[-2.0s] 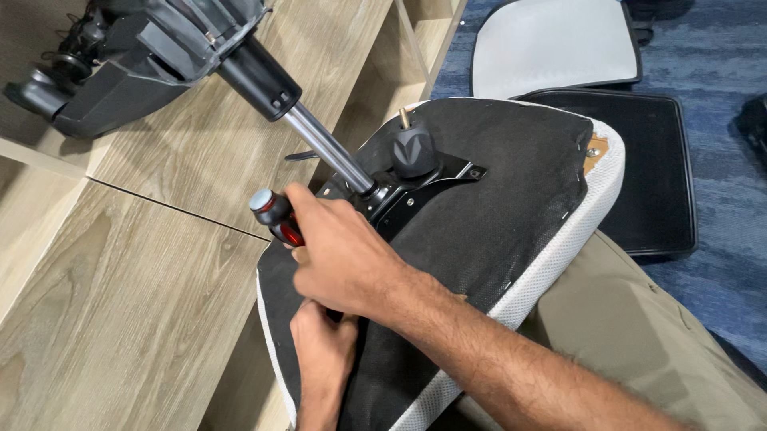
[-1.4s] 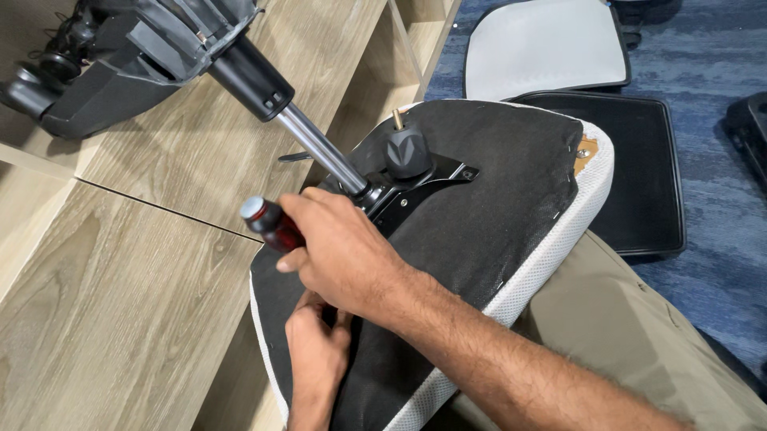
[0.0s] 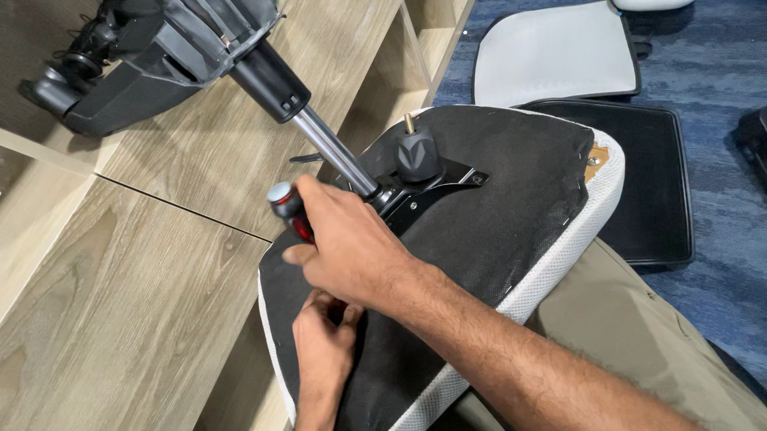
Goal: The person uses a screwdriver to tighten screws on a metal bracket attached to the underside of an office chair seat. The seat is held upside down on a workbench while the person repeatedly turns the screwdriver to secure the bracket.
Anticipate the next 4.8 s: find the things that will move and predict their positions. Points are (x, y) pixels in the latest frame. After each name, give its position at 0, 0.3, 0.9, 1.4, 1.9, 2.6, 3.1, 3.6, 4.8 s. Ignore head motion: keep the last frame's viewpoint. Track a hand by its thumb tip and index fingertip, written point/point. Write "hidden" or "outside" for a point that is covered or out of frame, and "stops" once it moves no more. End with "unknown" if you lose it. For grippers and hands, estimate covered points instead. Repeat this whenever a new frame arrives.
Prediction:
right hand: (298, 255)/(311, 221) (308, 256)/(306, 219) (288, 252)/(299, 214) (307, 251)/(308, 224) (304, 250)/(303, 209) (272, 217)/(276, 201) (295, 240)/(283, 213) (283, 248)/(287, 208) (305, 248)/(302, 208)

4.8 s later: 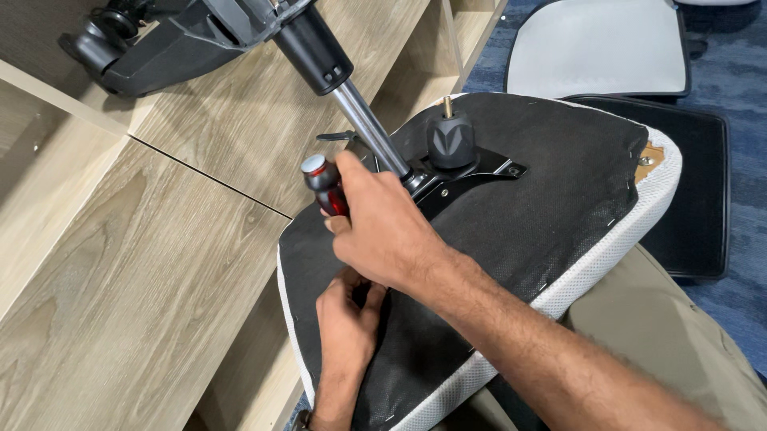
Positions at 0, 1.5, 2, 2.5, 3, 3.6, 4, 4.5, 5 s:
red and black screwdriver: (334, 201) (322, 213) (328, 208) (326, 211) (322, 212) (325, 208) (324, 212) (303, 226) (318, 212)
left hand: (378, 284)/(373, 275) (375, 289)/(368, 277) (377, 288)/(367, 280) (378, 291)/(369, 284) (374, 291)/(367, 282) (379, 289)/(368, 283) (375, 280)/(363, 276) (366, 269)/(362, 252) (376, 282)/(366, 279)
right hand: (336, 226)/(337, 184) (321, 233)/(328, 194) (331, 226)/(332, 185) (317, 234)/(328, 191) (316, 236)/(325, 196) (329, 228)/(330, 192) (310, 213)/(323, 200) (413, 227)/(380, 264) (296, 229)/(313, 195)

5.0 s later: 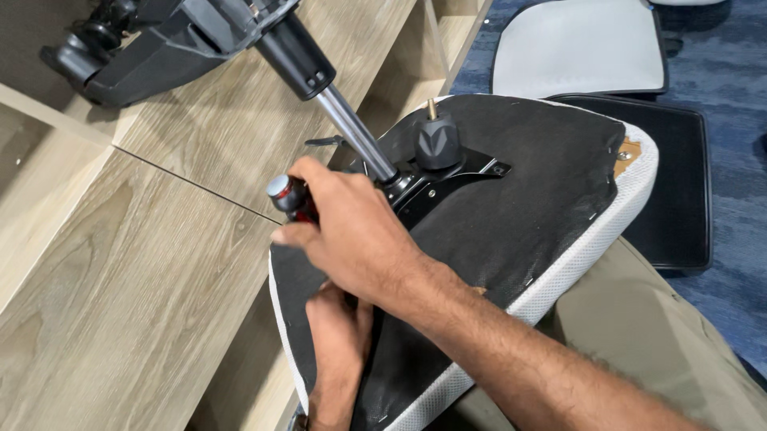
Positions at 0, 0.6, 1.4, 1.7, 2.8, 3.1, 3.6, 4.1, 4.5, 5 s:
red and black screwdriver: (304, 218) (319, 207) (316, 211) (314, 210) (304, 211) (308, 211) (301, 210) (309, 211) (301, 209) (295, 214)
right hand: (281, 235)/(298, 201) (286, 219)/(299, 184) (289, 217)/(299, 192) (283, 208)/(293, 187) (278, 224)/(286, 185) (299, 212)/(289, 176) (286, 217)/(290, 187) (283, 224)/(295, 184) (286, 223)/(289, 181) (268, 216)/(266, 180)

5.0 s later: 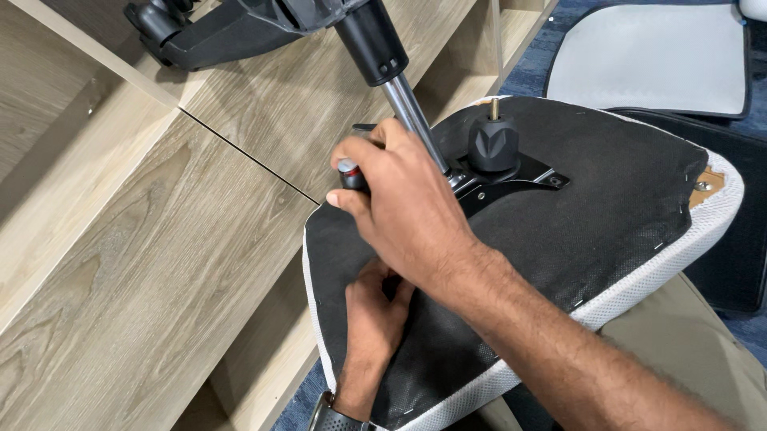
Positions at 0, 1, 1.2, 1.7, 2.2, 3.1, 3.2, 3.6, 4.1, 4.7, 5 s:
red and black screwdriver: (361, 198) (357, 196) (358, 198) (370, 192) (365, 195) (361, 199) (360, 199) (359, 203) (378, 194) (385, 214) (365, 206)
left hand: (411, 278)/(404, 268) (412, 277)/(402, 270) (412, 276)/(400, 274) (399, 266)/(401, 257) (405, 273)/(405, 265) (409, 272)/(402, 260) (410, 273)/(403, 265) (414, 270)/(407, 259) (411, 277)/(406, 254) stops
right hand: (333, 196)/(338, 160) (331, 184)/(327, 150) (325, 197)/(329, 163) (336, 186)/(343, 159) (350, 187)/(334, 153) (344, 208)/(351, 172) (362, 212)/(351, 171) (353, 202)/(349, 168) (370, 200)/(367, 171) (340, 178)/(348, 196) (333, 193)/(356, 171)

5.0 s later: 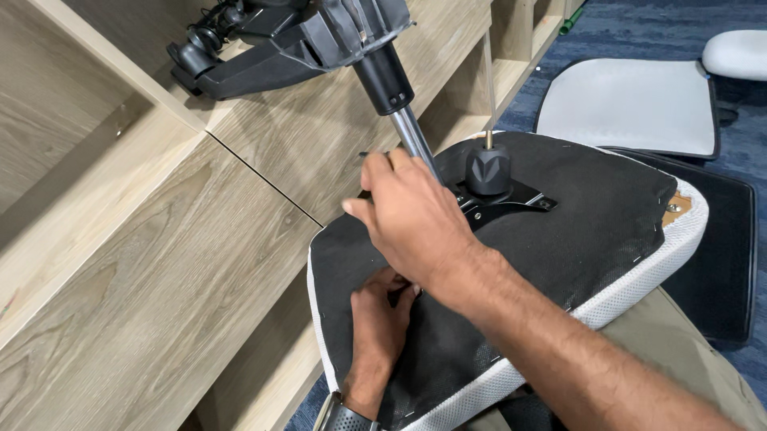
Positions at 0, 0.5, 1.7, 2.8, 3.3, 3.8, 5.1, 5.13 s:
red and black screwdriver: (376, 215) (366, 216) (361, 215) hidden hidden (368, 209) (384, 209) (383, 209)
left hand: (416, 287)/(411, 272) (416, 287)/(407, 278) (408, 286)/(396, 279) (411, 289)/(406, 278) stops
right hand: (348, 203)/(369, 184) (351, 219)/(359, 200) (354, 216)/(369, 204) (339, 199)/(370, 197) (339, 210)/(364, 203) (344, 207)/(360, 177) (348, 201)/(361, 179) (351, 201)/(361, 181)

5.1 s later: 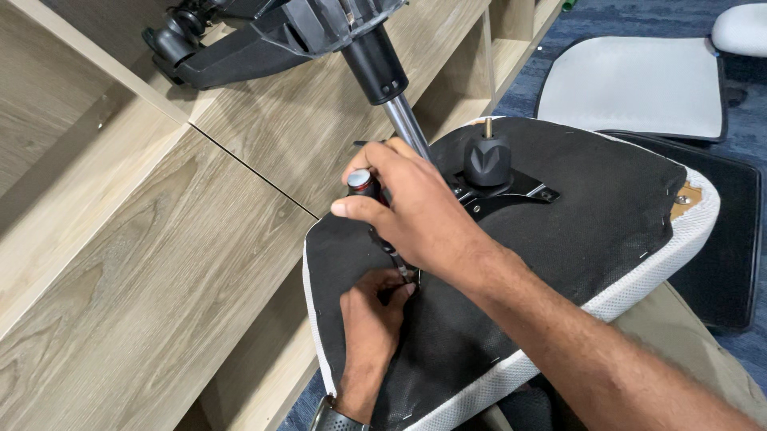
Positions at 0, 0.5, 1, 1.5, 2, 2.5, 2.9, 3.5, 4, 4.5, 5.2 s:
red and black screwdriver: (376, 211) (363, 211) (365, 209) (367, 209) (378, 207) (369, 207) (371, 207) (374, 204) (359, 211) (349, 218) hidden
right hand: (341, 203)/(352, 181) (338, 211)/(339, 186) (340, 206)/(330, 176) (355, 207)/(339, 171) (368, 200)/(366, 173) (358, 200)/(341, 174) (359, 205)/(357, 175) (342, 212)/(353, 169) (335, 216)/(342, 181) (329, 226)/(342, 197) (358, 219)/(362, 188)

